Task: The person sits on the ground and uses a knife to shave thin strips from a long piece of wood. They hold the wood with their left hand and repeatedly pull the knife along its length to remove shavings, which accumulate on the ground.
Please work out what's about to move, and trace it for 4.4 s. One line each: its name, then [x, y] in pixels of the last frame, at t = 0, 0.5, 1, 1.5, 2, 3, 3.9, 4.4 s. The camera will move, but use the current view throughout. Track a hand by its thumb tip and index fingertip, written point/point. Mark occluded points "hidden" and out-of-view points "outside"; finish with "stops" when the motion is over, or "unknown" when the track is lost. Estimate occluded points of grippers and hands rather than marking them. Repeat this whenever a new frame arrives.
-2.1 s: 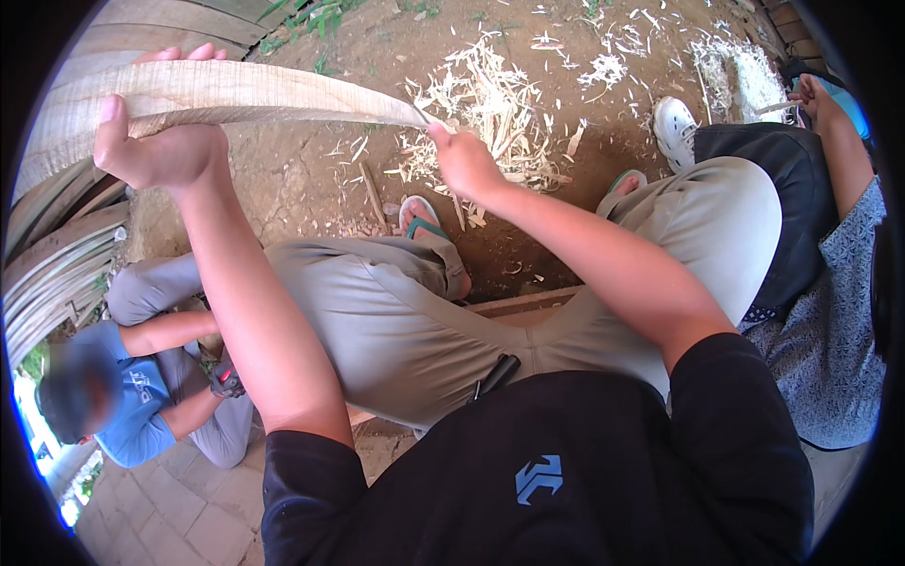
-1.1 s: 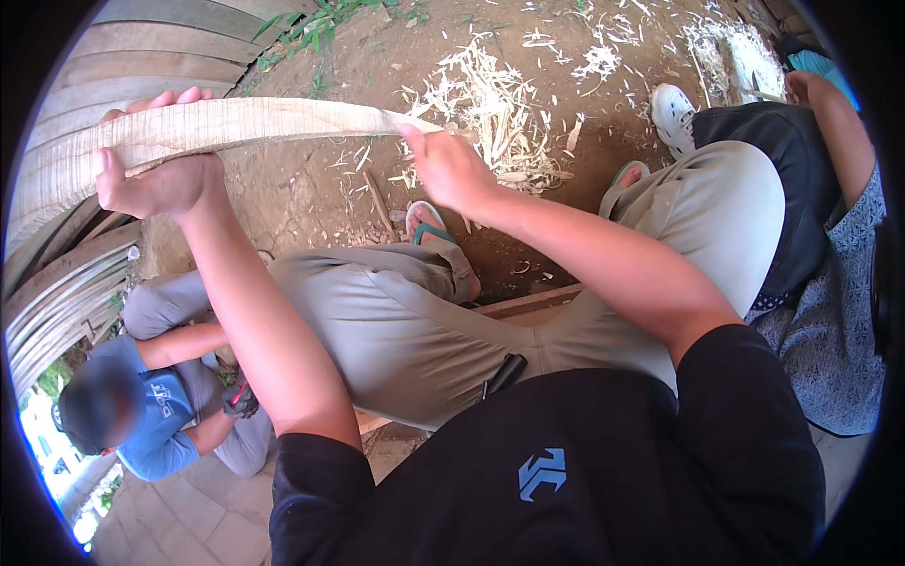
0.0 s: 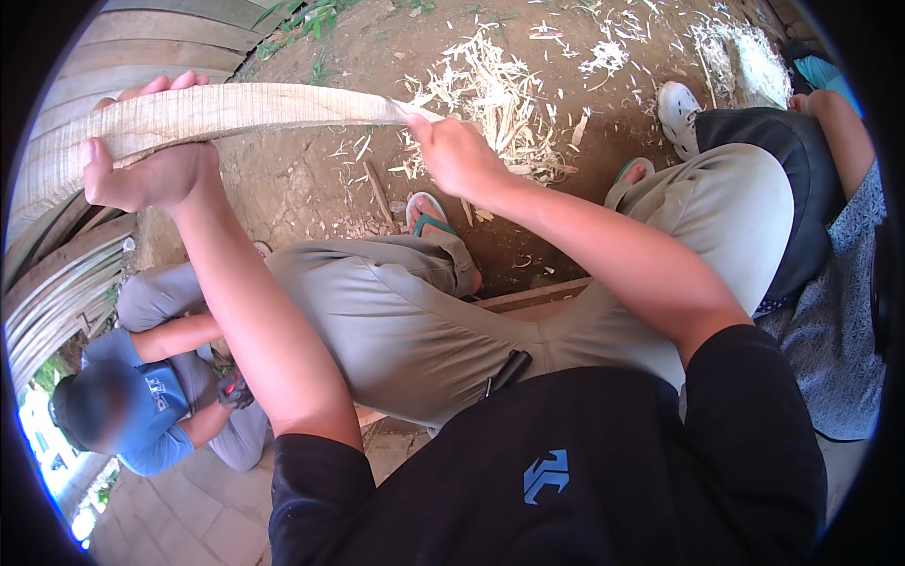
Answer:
long tapered piece of pale wood: [172, 116] [174, 115] [169, 116] [168, 115] [165, 135] stops
small carving knife: [406, 115] [414, 116] [440, 121] [424, 109] [413, 113] [425, 120] stops
left hand: [90, 147]/[121, 84] [84, 154]/[118, 94] [89, 144]/[126, 84] [74, 182]/[127, 77] [74, 195]/[132, 86] [71, 198]/[132, 94] [73, 205]/[131, 94] [74, 211]/[132, 91]
right hand: [421, 119]/[440, 158] [421, 126]/[434, 155] [445, 128]/[454, 153] [437, 112]/[453, 154] [431, 121]/[443, 148] [435, 121]/[449, 156] [426, 121]/[442, 154] [436, 126]/[448, 153]

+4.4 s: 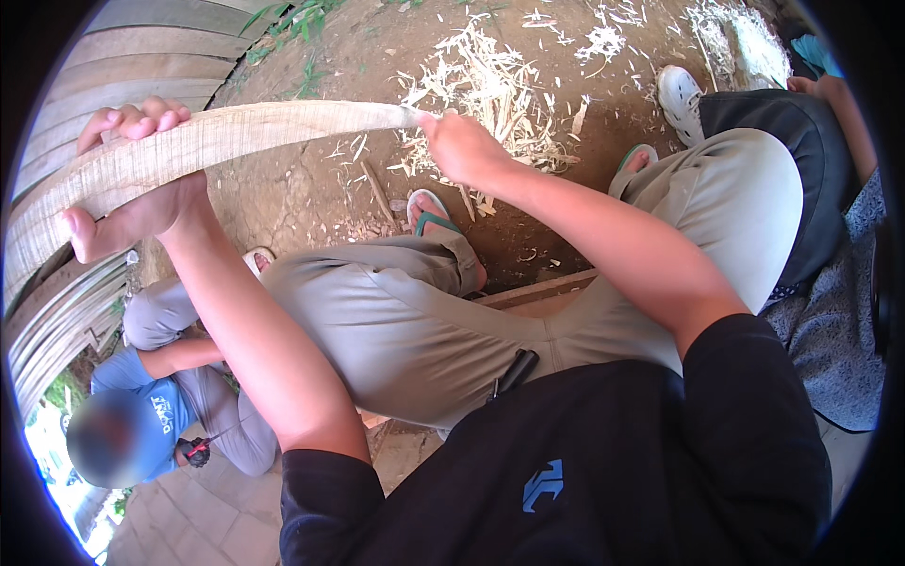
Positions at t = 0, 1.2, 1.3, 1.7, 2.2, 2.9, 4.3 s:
long tapered piece of pale wood: [153, 160] [152, 156] [151, 155] [147, 160] [145, 164] [146, 162] [120, 176]
small carving knife: [419, 116] [401, 119] [400, 117] [406, 116] [382, 113] [378, 112] [391, 119]
left hand: [66, 243]/[112, 118] [65, 251]/[106, 70] [64, 246]/[107, 69] [71, 243]/[111, 103] [69, 241]/[111, 95] [71, 243]/[121, 123] [81, 252]/[123, 112]
right hand: [431, 123]/[446, 150] [412, 121]/[426, 167] [414, 120]/[428, 165] [407, 119]/[424, 162] [396, 118]/[419, 160] [391, 116]/[416, 159] [405, 119]/[430, 148]

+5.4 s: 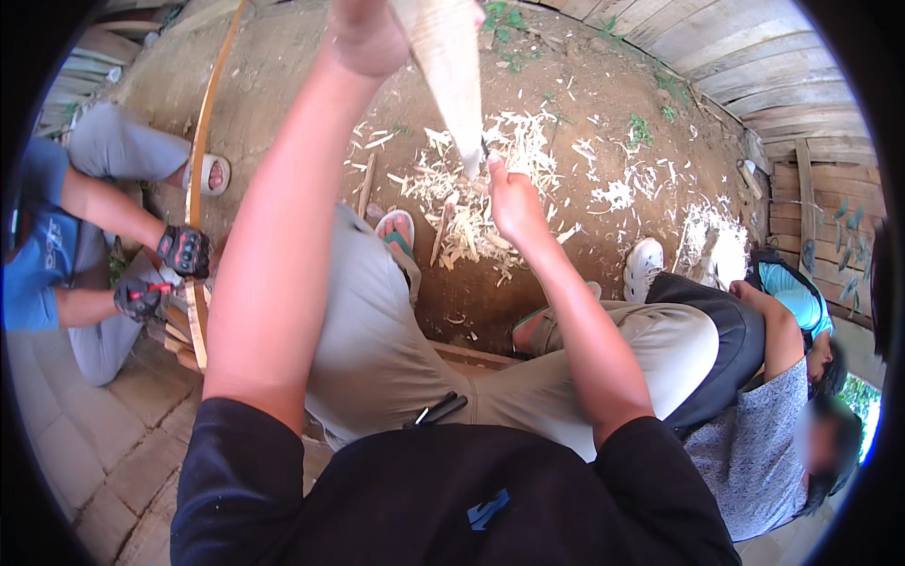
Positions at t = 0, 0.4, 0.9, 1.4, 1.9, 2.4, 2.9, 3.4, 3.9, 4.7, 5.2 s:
long tapered piece of pale wood: [441, 28] outside outside outside outside outside outside outside outside outside outside
small carving knife: [486, 150] [472, 133] [472, 146] [474, 140] [479, 151] [460, 137] [465, 142] [470, 141] [458, 138] [475, 153] [466, 139]
right hand: [497, 152]/[497, 199] [492, 150]/[476, 196] [482, 152]/[467, 201] [478, 147]/[465, 195] [478, 152]/[459, 197] [475, 152]/[456, 196] [474, 155]/[453, 199] [474, 149]/[456, 194] [472, 156]/[454, 187] [472, 158]/[461, 187] [472, 146]/[452, 193]

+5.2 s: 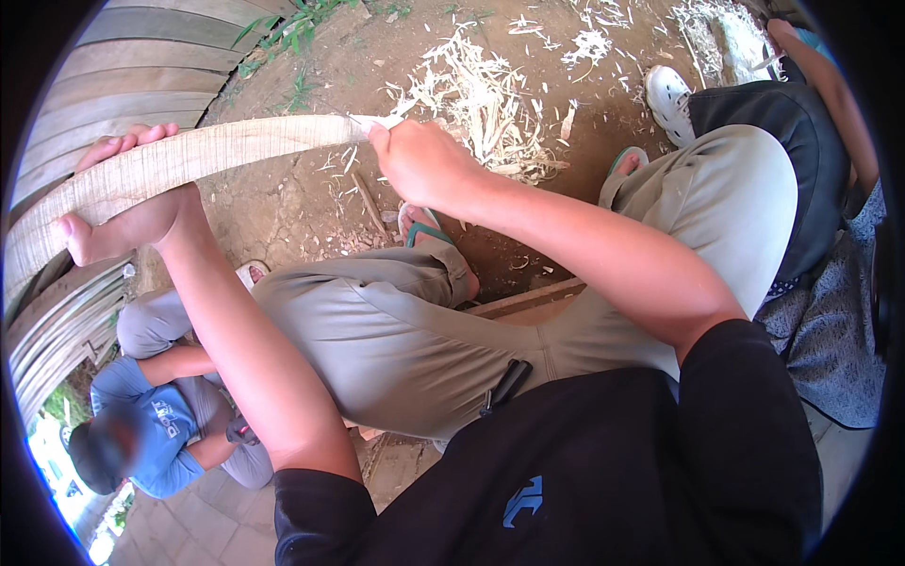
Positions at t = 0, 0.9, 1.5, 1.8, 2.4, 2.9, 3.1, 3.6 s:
long tapered piece of pale wood: [141, 171] [140, 170] [140, 174] [135, 179] [122, 181] [121, 181] [123, 174] [128, 146]
small carving knife: [363, 127] [357, 124] [389, 125] [373, 126] [378, 128] [391, 124] [432, 130] [472, 119]
left hand: [65, 244]/[110, 141] [62, 245]/[109, 136] [66, 254]/[111, 134] [69, 259]/[117, 128] [81, 240]/[116, 131] [82, 236]/[117, 114] [82, 241]/[112, 111] [64, 216]/[105, 95]
right hand: [370, 129]/[397, 176] [376, 134]/[397, 170] [388, 130]/[409, 159] [388, 126]/[413, 167] [395, 129]/[415, 170] [406, 130]/[428, 164] [435, 135]/[451, 154] [476, 120]/[492, 144]

